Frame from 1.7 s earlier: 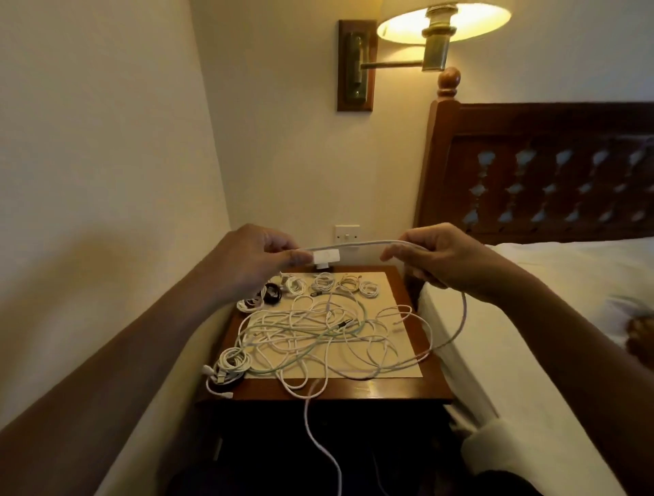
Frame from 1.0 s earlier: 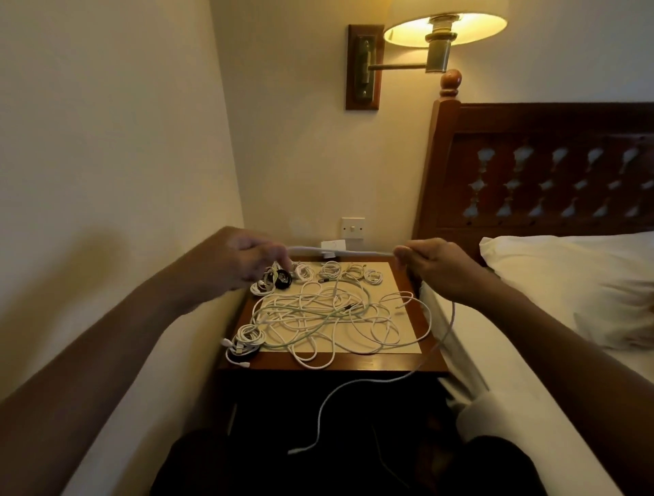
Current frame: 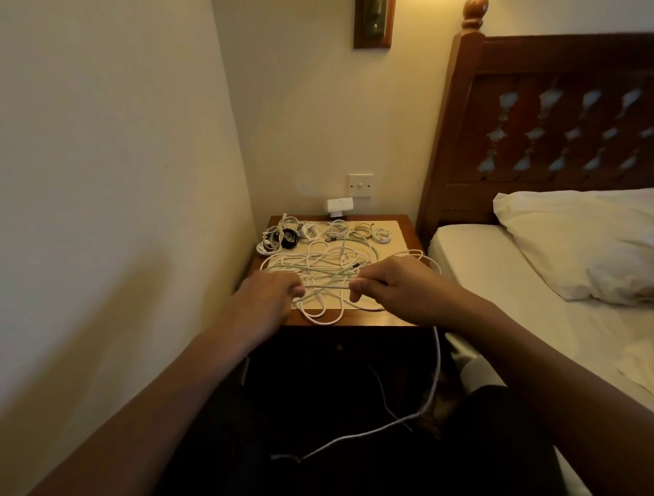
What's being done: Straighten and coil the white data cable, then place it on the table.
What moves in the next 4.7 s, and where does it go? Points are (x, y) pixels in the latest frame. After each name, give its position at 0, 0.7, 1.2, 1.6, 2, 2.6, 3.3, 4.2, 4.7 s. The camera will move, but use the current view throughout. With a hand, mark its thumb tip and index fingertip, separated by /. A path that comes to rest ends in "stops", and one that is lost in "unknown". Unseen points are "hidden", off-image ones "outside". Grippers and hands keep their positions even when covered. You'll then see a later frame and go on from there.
white data cable: (437, 348) (408, 315) (358, 310) (344, 308) (343, 323) (325, 332) (320, 306) (262, 297) (316, 341)
left hand: (294, 291)/(303, 292) (321, 284)/(333, 294) (341, 322)/(346, 350) (312, 264)/(330, 262) (340, 321)/(356, 331) (331, 296)/(342, 284) (304, 283)/(330, 286) (245, 269)/(249, 297) (306, 313)/(310, 340)
right hand: (350, 279)/(348, 298) (424, 331)/(431, 349) (364, 305)/(354, 315) (349, 336)/(341, 348) (349, 321)/(347, 336) (320, 388)/(313, 400) (351, 338)/(346, 353) (407, 323)/(409, 339) (417, 342)/(420, 357)

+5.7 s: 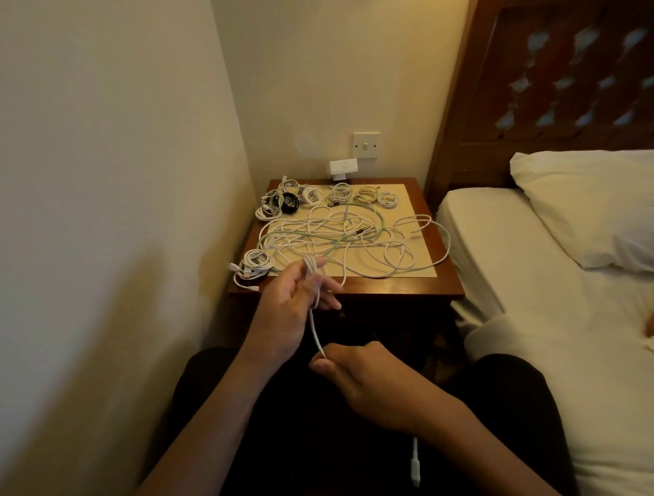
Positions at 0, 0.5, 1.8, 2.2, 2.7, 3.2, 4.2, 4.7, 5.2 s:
white data cable: (314, 286) (331, 314) (341, 341) (321, 334) (310, 303) (348, 319) (352, 314) (356, 345) (360, 359)
left hand: (315, 273)/(327, 262) (330, 309)/(337, 330) (330, 319)/(351, 324) (315, 312)/(321, 316) (292, 287)/(306, 290) (329, 315)/(338, 314) (332, 315)/(344, 305) (331, 316)/(358, 326) (353, 341)/(363, 349)
right hand: (315, 364)/(316, 380) (379, 289)/(367, 289) (357, 329)/(339, 329) (354, 346)/(342, 343) (390, 334)/(379, 324) (373, 328)/(351, 316) (379, 323)/(362, 315) (370, 328)/(362, 317) (372, 345)/(364, 337)

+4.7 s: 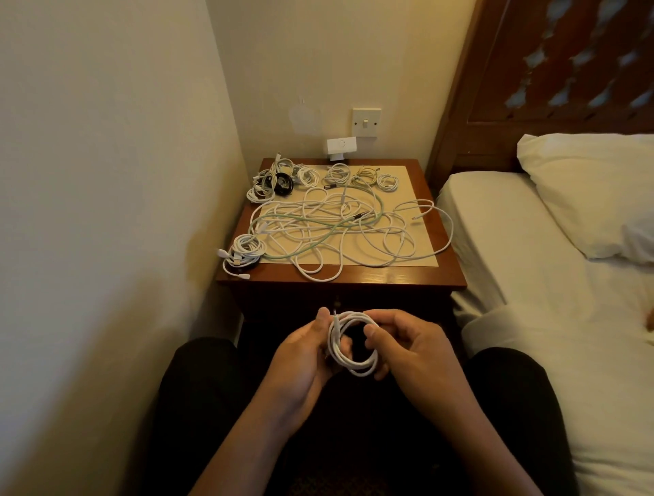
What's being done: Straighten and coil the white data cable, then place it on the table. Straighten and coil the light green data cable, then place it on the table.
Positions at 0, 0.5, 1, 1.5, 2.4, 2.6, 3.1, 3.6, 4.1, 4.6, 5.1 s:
white data cable: (354, 343) (357, 357) (367, 342) (368, 320) (321, 180) (322, 174) (347, 182) stops
white data cable: (423, 256) (423, 256) (423, 256) (423, 256) (423, 256) (397, 267) (393, 242) (403, 231) (528, 116) (468, 249) (530, 226)
left hand: (327, 311)/(356, 321) (350, 338)/(361, 347) (340, 330)/(349, 324) (341, 307)/(351, 306) (306, 185)/(305, 181) (310, 179)/(308, 176) (341, 183)/(335, 179) (383, 135)/(388, 141) (256, 40)/(272, 49) outside/(242, 5) (284, 147)/(277, 159)
right hand: (369, 325)/(361, 313) (371, 342)/(362, 334) (381, 342)/(376, 328) (389, 319)/(383, 298) (357, 183)/(358, 167) (356, 182)/(354, 185) (395, 135)/(390, 140) (401, 122)/(397, 131) (514, 140)/(501, 157) (510, 231)/(487, 221) (436, 157)/(449, 185)

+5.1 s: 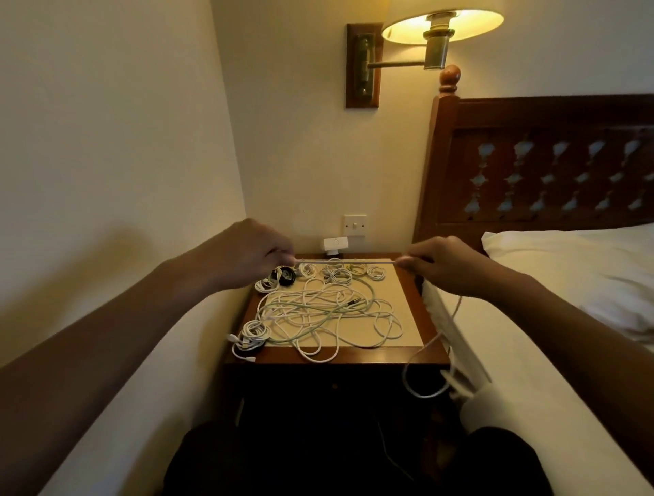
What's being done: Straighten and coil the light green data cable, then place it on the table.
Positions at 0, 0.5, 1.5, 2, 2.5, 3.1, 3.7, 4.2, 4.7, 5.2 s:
white data cable: (455, 307) (381, 364) (409, 300) (376, 382) (338, 326) (346, 312) (332, 339) (329, 317) (352, 389) (328, 357)
left hand: (292, 255)/(287, 263) (308, 238)/(306, 239) (262, 260)/(269, 274) (339, 311)/(345, 318) (301, 271)/(318, 264) (332, 316)/(353, 330) (329, 311)/(339, 315) (286, 313)/(281, 331) (344, 379)/(342, 407) (324, 327)/(328, 350)
right hand: (398, 260)/(410, 278) (422, 345)/(419, 318) (427, 314)/(428, 315) (386, 353)/(388, 315) (347, 350)/(338, 366) (360, 300)/(356, 309) (337, 336)/(336, 341) (411, 320)/(408, 333) (413, 345)/(410, 350) (342, 366)/(334, 378)

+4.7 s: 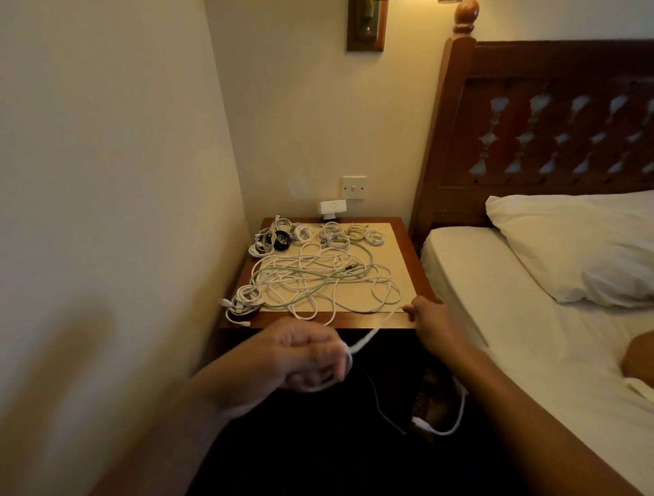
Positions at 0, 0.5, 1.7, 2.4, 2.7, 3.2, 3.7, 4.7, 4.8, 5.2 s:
white data cable: (349, 355) (325, 324) (280, 307) (241, 298) (258, 328) (312, 329) (286, 281) (288, 323) (291, 319) (325, 346)
left hand: (343, 347)/(340, 377) (320, 293)/(325, 316) (272, 305)/(276, 326) (218, 281)/(224, 284) (246, 311)/(249, 317) (307, 301)/(310, 316) (277, 256)/(294, 256) (275, 301)/(284, 309) (278, 300)/(287, 307) (317, 324)/(326, 335)
right hand: (412, 311)/(409, 315) (340, 333)/(330, 344) (391, 312)/(385, 325) (397, 353)/(390, 371) (453, 271)/(436, 284) (368, 343)/(369, 295) (327, 362)/(320, 373) (374, 339)/(365, 349) (362, 362)/(352, 372) (344, 330)/(328, 325)

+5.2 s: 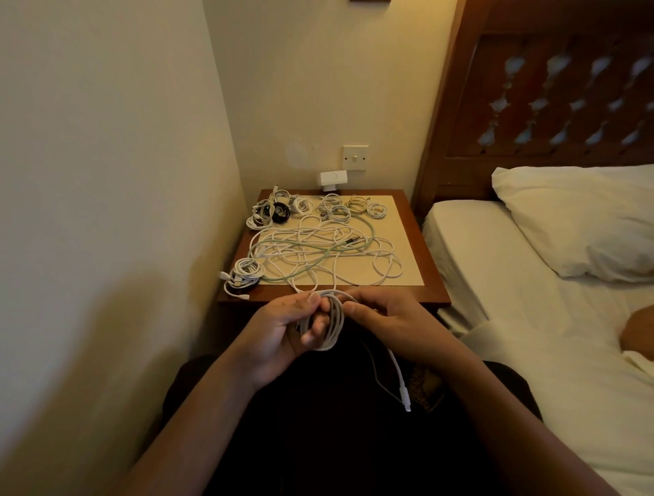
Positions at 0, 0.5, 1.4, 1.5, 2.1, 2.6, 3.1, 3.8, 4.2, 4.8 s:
white data cable: (327, 319) (330, 318) (341, 306) (341, 308) (315, 287) (315, 280) (350, 301) (345, 298) (355, 302) (343, 300)
left hand: (319, 297)/(328, 308) (323, 297)/(338, 309) (330, 293)/(344, 289) (331, 293)/(345, 289) (304, 273)/(311, 267) (298, 273)/(310, 270) (332, 294)/(343, 290) (334, 297)/(339, 289) (343, 304)/(350, 296) (332, 296)/(344, 297)
right hand: (347, 303)/(330, 297) (342, 305)/(336, 313) (371, 293)/(362, 290) (359, 297)/(347, 295) (348, 326)/(337, 329) (361, 329)/(355, 324) (360, 311)/(354, 293) (363, 318)/(359, 310) (364, 315)/(349, 304) (362, 314)/(348, 308)

